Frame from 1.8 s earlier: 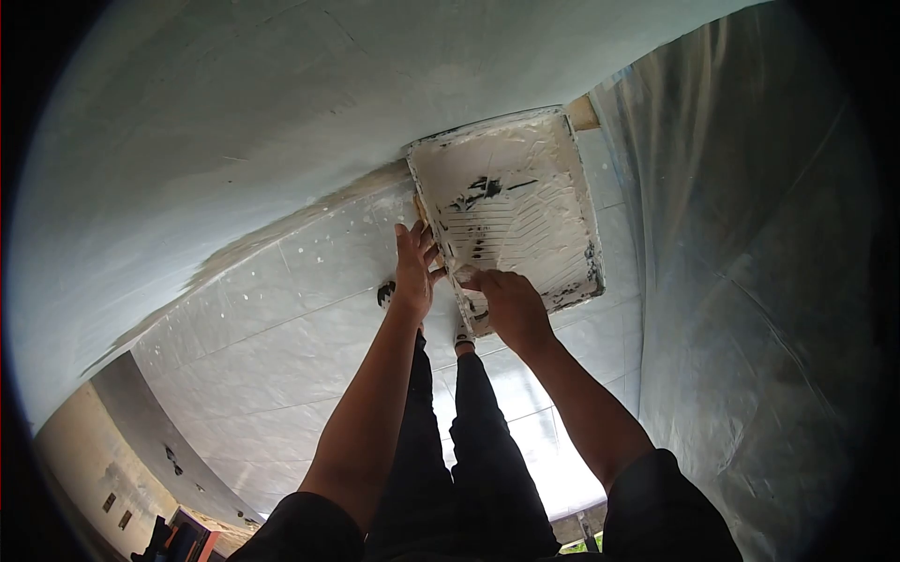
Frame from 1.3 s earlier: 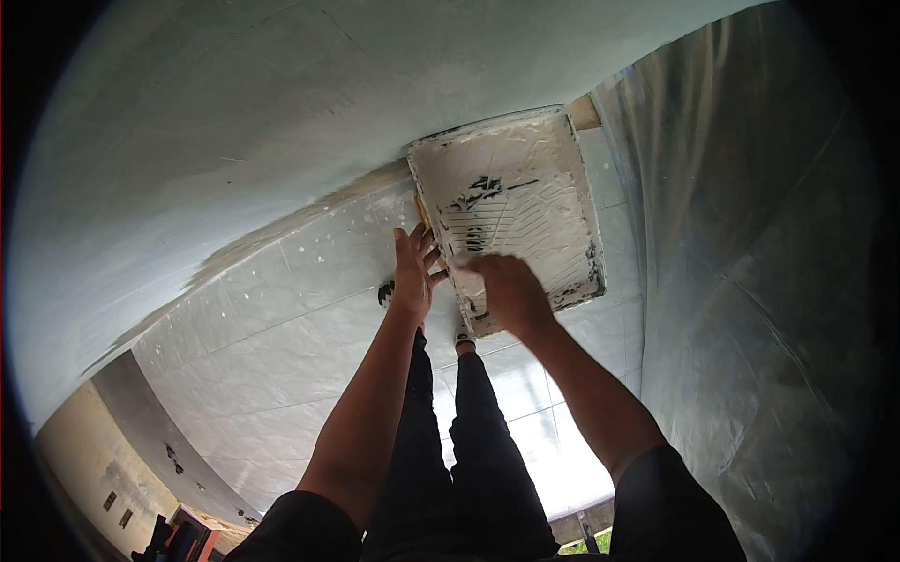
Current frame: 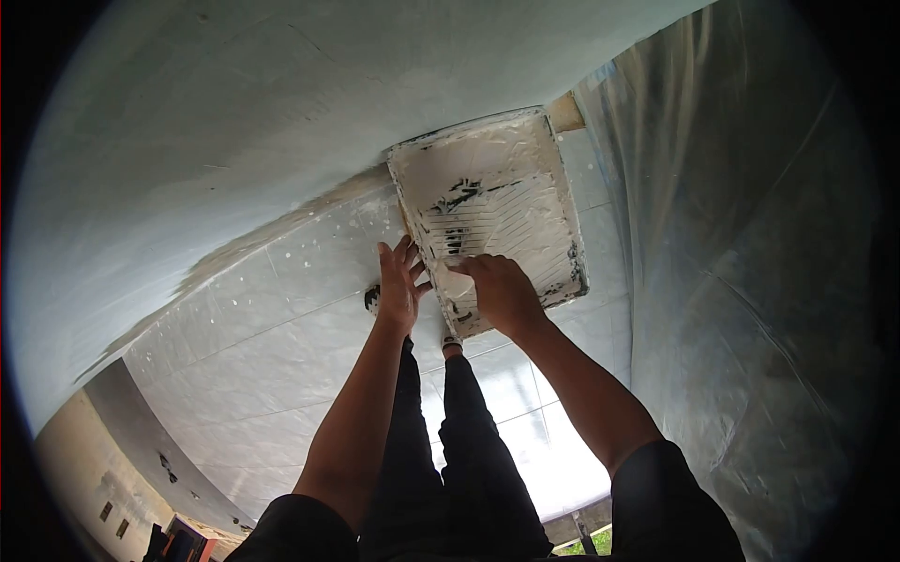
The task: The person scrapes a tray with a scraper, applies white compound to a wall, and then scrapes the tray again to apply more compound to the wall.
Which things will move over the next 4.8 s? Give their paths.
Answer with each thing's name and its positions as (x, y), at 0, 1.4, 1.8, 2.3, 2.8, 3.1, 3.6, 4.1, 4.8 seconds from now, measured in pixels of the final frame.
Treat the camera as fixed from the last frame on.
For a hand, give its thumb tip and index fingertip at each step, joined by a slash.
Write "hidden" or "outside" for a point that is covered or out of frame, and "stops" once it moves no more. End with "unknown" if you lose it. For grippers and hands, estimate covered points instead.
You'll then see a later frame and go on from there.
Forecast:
red plastic scraper: (453, 264) (549, 178) (520, 199) (460, 284) (479, 279) (471, 281) (439, 285) (486, 301) (463, 263)
left hand: (379, 241)/(410, 239) (385, 252)/(416, 249) (381, 253)/(412, 249) (377, 268)/(416, 262) (377, 267)/(419, 267) (378, 262)/(420, 264) (373, 267)/(420, 268) (371, 270)/(417, 271) (375, 276)/(418, 271)
right hand: (486, 272)/(465, 261) (555, 194)/(553, 184) (531, 220)/(528, 209) (472, 293)/(470, 280) (486, 283)/(486, 283) (476, 286)/(476, 283) (438, 308)/(444, 283) (493, 314)/(499, 304) (470, 262)/(472, 264)

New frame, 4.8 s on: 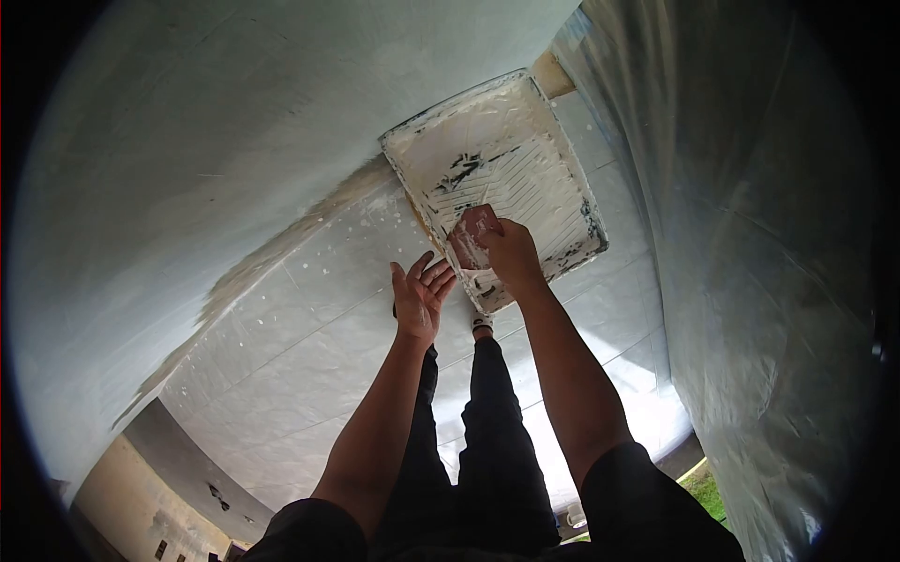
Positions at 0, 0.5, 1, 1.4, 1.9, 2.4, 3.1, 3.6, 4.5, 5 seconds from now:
red plastic scraper: (475, 236) (508, 250) hidden hidden hidden hidden hidden hidden hidden hidden
left hand: (389, 263)/(432, 253) (362, 325)/(403, 302) (115, 484)/(126, 384) unknown
right hand: (483, 234)/(485, 237) (534, 246)/(510, 227) unknown

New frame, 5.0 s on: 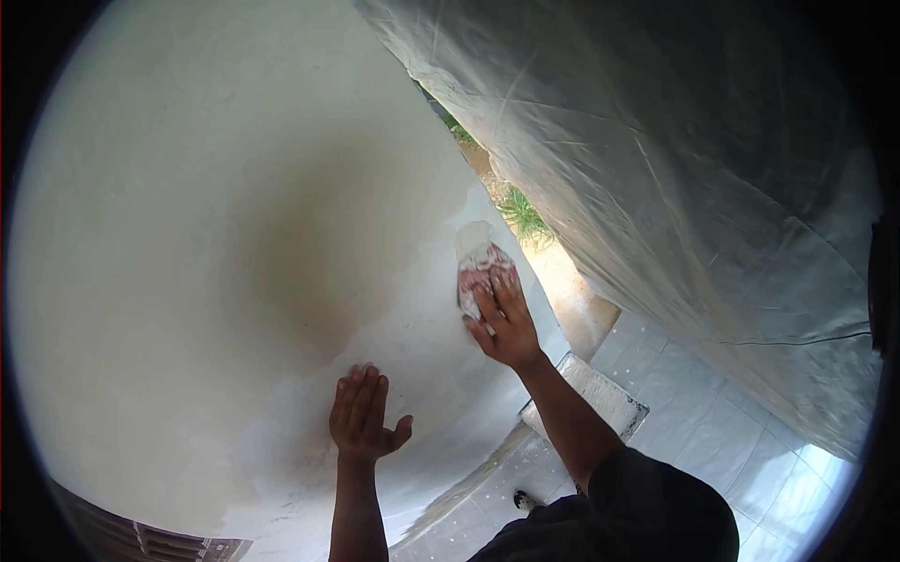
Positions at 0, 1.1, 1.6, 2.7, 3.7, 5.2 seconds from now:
red plastic scraper: (484, 280) (481, 257) (478, 273) (514, 263) (584, 475) (586, 442)
left hand: (404, 411)/(381, 378) (436, 415)/(411, 374) (436, 402)/(409, 363) (432, 396)/(409, 363) (474, 520)/(476, 501) (548, 465)/(570, 456)
right hand: (471, 321)/(474, 288) (466, 306)/(472, 268) (463, 319)/(470, 285) (530, 269)/(525, 268) (591, 485)/(592, 476) (589, 438)/(587, 438)

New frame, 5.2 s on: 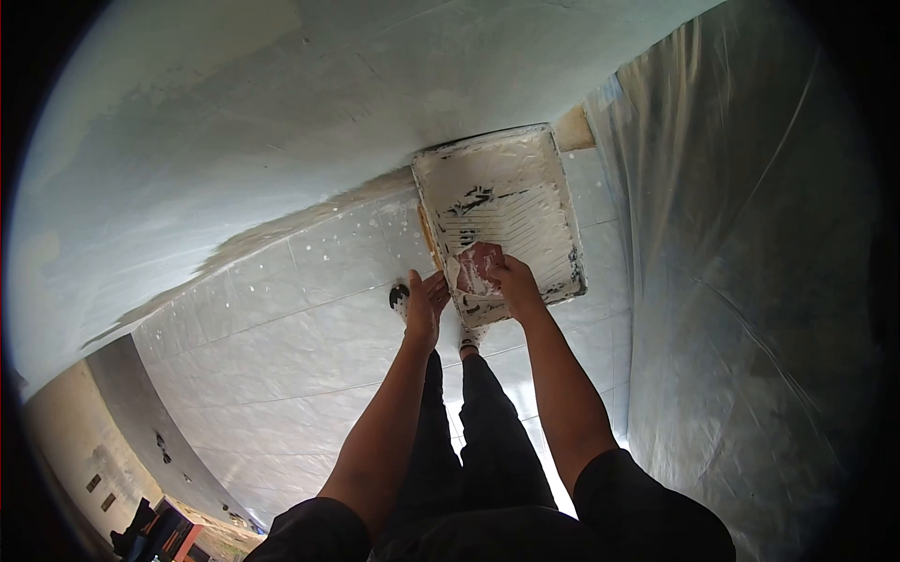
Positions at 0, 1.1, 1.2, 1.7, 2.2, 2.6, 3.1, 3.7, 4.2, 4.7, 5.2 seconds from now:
red plastic scraper: (480, 268) (665, 322) (811, 275) hidden hidden hidden hidden hidden hidden hidden hidden
right hand: (489, 268)/(484, 264) (743, 340)/(708, 287) (842, 326)/(833, 239) unknown

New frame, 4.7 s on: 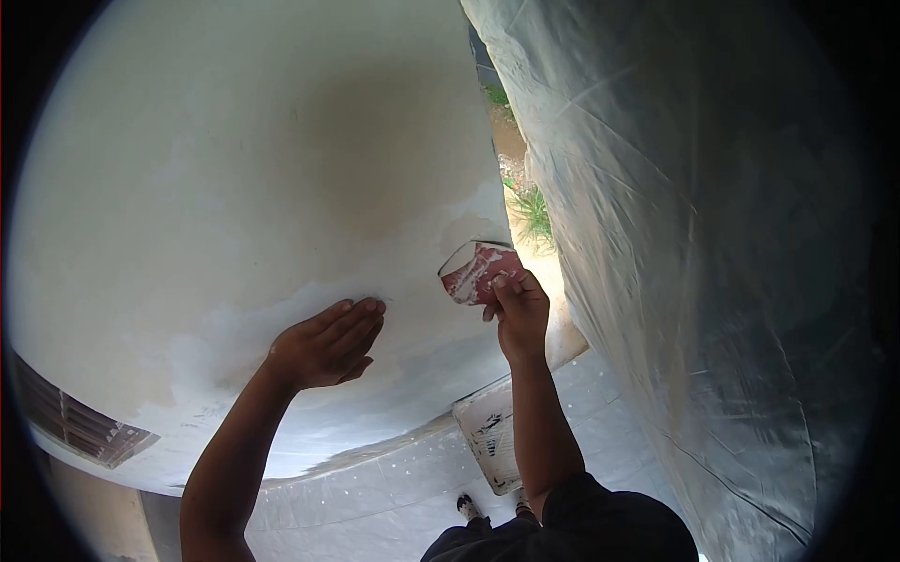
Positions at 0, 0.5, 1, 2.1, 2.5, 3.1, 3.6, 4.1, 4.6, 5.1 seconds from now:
red plastic scraper: (478, 273) (502, 267) (512, 264) (520, 278) (526, 270) (523, 242) (524, 218) (532, 224) (521, 226) (533, 228)
right hand: (503, 278)/(500, 272) (525, 273)/(520, 269) (534, 266)/(530, 262) (535, 275)/(532, 269) (538, 267)/(536, 259) (541, 236)/(537, 232) (546, 218)/(544, 215) (550, 223)/(550, 223) (543, 229)/(538, 226) (549, 230)/(545, 228)

